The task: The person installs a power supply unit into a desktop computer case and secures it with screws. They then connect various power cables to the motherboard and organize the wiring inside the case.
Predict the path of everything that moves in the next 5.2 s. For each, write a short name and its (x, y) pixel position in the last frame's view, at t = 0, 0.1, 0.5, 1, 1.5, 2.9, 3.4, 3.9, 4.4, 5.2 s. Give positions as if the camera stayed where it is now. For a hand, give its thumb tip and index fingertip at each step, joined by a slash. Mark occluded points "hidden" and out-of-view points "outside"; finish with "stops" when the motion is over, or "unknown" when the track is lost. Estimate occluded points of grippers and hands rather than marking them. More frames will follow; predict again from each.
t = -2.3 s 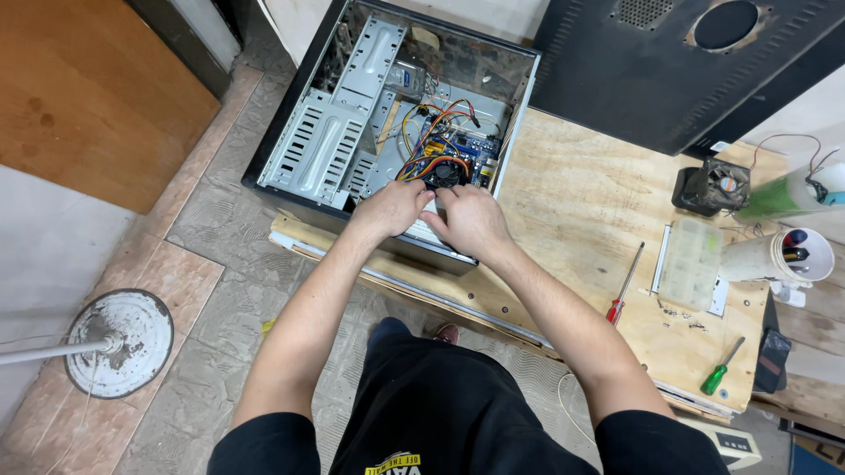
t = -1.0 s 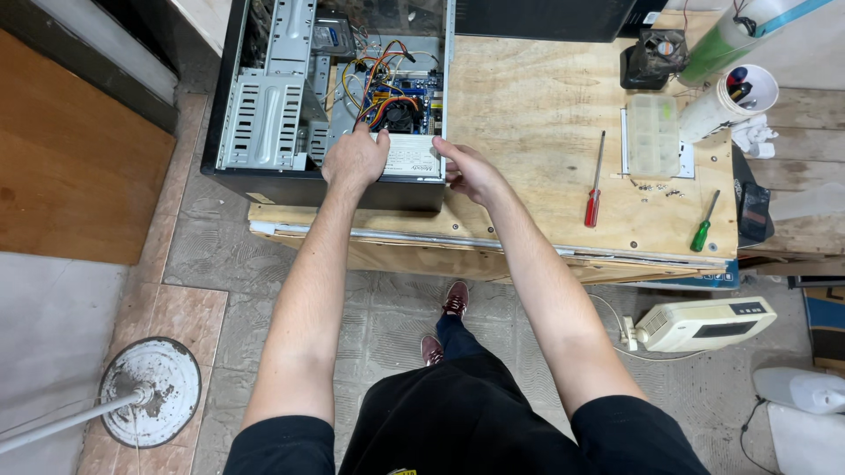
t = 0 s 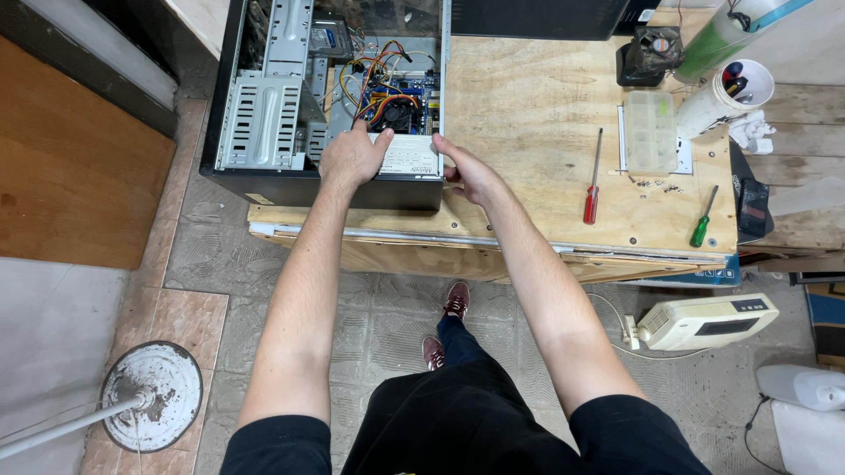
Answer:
red-handled screwdriver: (594, 178) (594, 178) (594, 178) (594, 178) (594, 178) (594, 178) (594, 178) (596, 176) (568, 151) (533, 165)
silver power supply unit: (404, 154) (405, 154) (406, 153) (411, 150) (414, 146) (425, 141) stops
left hand: (388, 129)/(367, 131) (391, 131)/(367, 131) (396, 130)/(364, 120) (401, 128)/(369, 130) (404, 125)/(362, 121) (636, 181)/(632, 176) (646, 200)/(647, 198) (549, 166)/(543, 167) (511, 164)/(510, 161) (474, 154)/(477, 151)
right hand: (428, 132)/(440, 148) (428, 131)/(440, 149) (451, 128)/(451, 152) (470, 156)/(464, 165) (442, 156)/(439, 165) (677, 144)/(667, 143) (703, 165)/(693, 162) (597, 176)/(606, 170) (594, 168)/(588, 156) (572, 167)/(561, 155)

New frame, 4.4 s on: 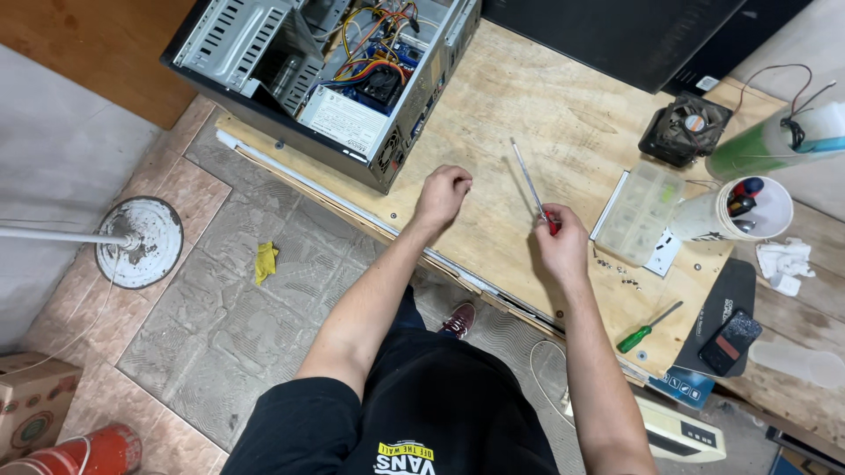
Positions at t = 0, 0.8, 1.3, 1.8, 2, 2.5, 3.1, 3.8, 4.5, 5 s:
red-handled screwdriver: (536, 195) (492, 193) (491, 194) (490, 191) (482, 192) (458, 196) (449, 195) (447, 193) (449, 192) (428, 180)
silver power supply unit: (345, 123) (345, 123) (345, 123) (345, 123) (345, 123) (359, 124) stops
small metal screw: hidden (438, 164) (440, 164) (441, 151) (433, 152) (405, 162) (397, 164) (395, 164) (396, 161) hidden
left hand: (471, 182)/(472, 180) (432, 156)/(439, 155) (435, 159)/(441, 157) (434, 168)/(413, 142) (361, 89)/(345, 86) (372, 97)/(320, 86) (375, 99)/(323, 93) (375, 99)/(323, 97) (362, 88)/(322, 84) (361, 88)/(321, 90)
right hand: (537, 224)/(540, 209) (514, 213)/(506, 196) (514, 214)/(506, 198) (511, 215)/(505, 197) (503, 215)/(497, 199) (480, 214)/(471, 202) (469, 211)/(461, 199) (467, 209)/(458, 197) (473, 212)/(467, 192) (434, 202)/(430, 186)

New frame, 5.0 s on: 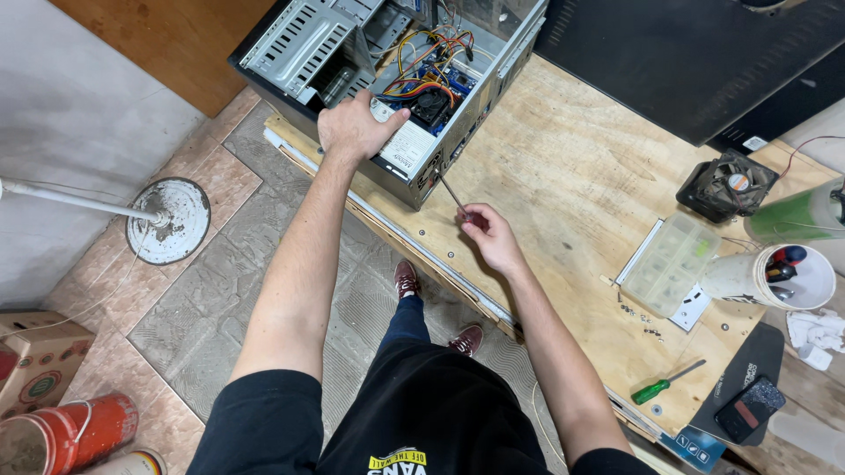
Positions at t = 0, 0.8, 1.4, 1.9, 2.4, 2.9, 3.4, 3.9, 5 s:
red-handled screwdriver: (458, 202) (447, 170) (446, 169) (470, 184) (478, 213) stops
right hand: (463, 225)/(461, 209) (438, 199)/(440, 181) (438, 196)/(439, 181) (477, 212)/(478, 195) (503, 238)/(495, 226) (501, 236)/(494, 225) (509, 224)/(505, 215) (498, 239)/(506, 225) (500, 238)/(504, 229)

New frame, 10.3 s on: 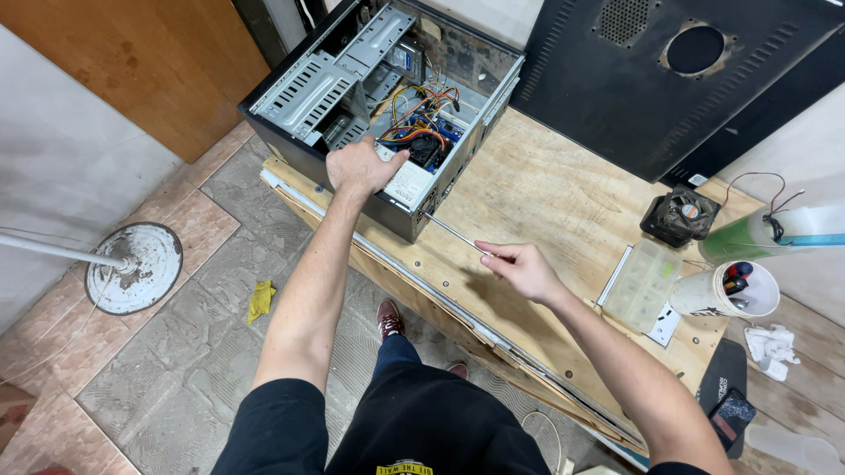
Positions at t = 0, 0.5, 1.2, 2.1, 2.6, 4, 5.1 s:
red-handled screwdriver: (467, 241) (469, 239) (470, 239) (471, 246) (520, 217) (518, 256) (512, 249)
silver power supply unit: (403, 179) (403, 180) (402, 178) (403, 182) (402, 178) (387, 172) (387, 172)
left hand: (408, 154)/(376, 150) (409, 152)/(375, 150) (406, 151)/(374, 150) (408, 154)/(376, 153) (406, 152)/(373, 147) (474, 215)/(476, 215) (467, 214)/(469, 215)
right hand: (484, 259)/(477, 241) (492, 262)/(483, 253) (492, 260)/(485, 252) (493, 247)/(483, 247) (531, 244)/(530, 237) (526, 277)/(526, 263) (525, 275)/(523, 259)

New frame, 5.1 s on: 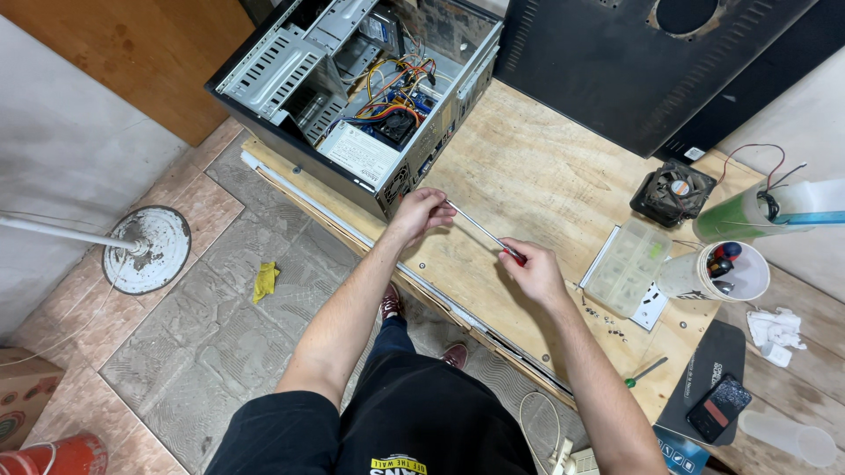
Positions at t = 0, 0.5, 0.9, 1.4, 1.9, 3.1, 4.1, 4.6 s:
red-handled screwdriver: (487, 232) (483, 223) (467, 219) (462, 219) (456, 217) (459, 212) stops
silver power supply unit: (360, 153) (360, 153) (366, 157) (373, 161) stops
small metal screw: (445, 199) (448, 187) (428, 192) (421, 195) (415, 192) stops
left hand: (444, 195)/(447, 196) (447, 204)/(444, 197) (368, 126)/(338, 107) (380, 130)/(357, 133) stops
right hand: (500, 259)/(498, 242) (496, 250)/(496, 233) (481, 242)/(479, 225) (477, 238)/(472, 225) (471, 234)/(466, 222) (472, 233)/(478, 222) (477, 216)/(478, 219) (470, 235)/(480, 221)

